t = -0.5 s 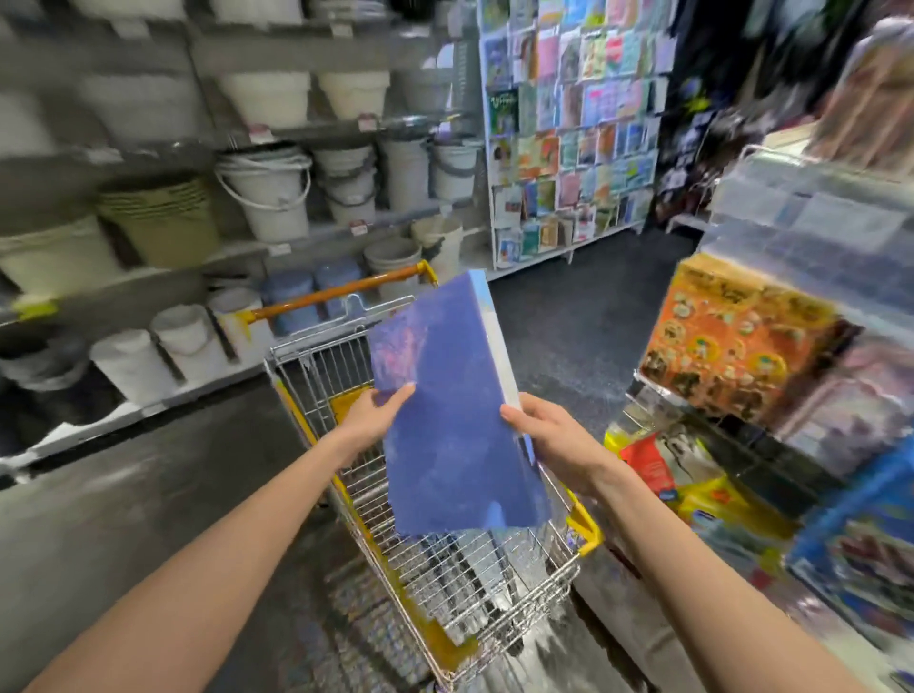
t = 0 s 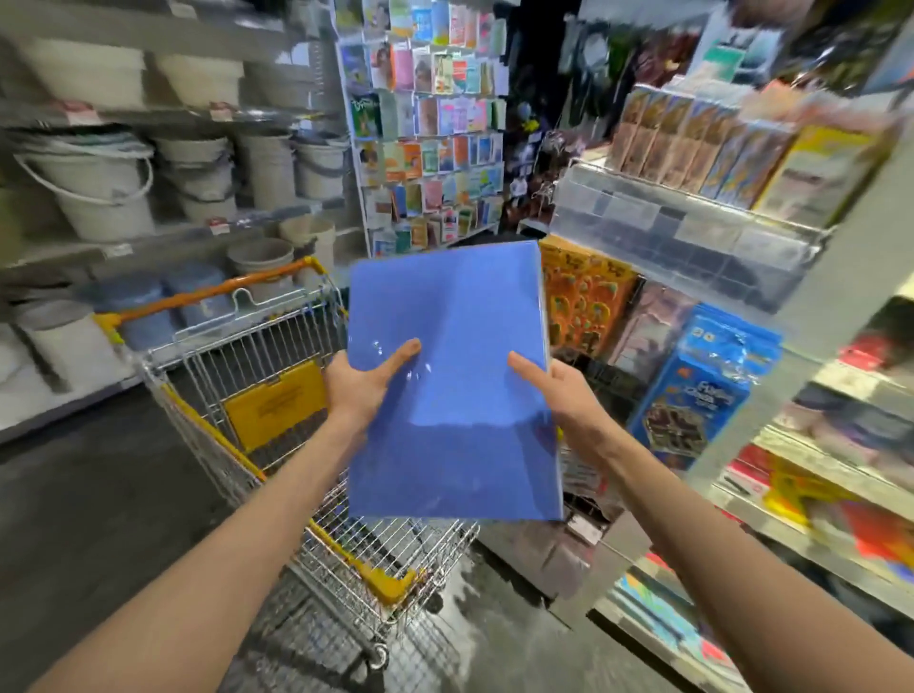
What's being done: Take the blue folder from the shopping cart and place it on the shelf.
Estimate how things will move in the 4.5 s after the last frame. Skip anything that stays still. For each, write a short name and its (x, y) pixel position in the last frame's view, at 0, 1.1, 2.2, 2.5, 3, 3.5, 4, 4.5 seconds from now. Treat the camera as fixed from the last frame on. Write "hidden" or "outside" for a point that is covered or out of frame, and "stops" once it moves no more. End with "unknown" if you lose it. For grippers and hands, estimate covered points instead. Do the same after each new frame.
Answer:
blue plastic folder: (453, 381) hidden hidden hidden outside outside outside outside

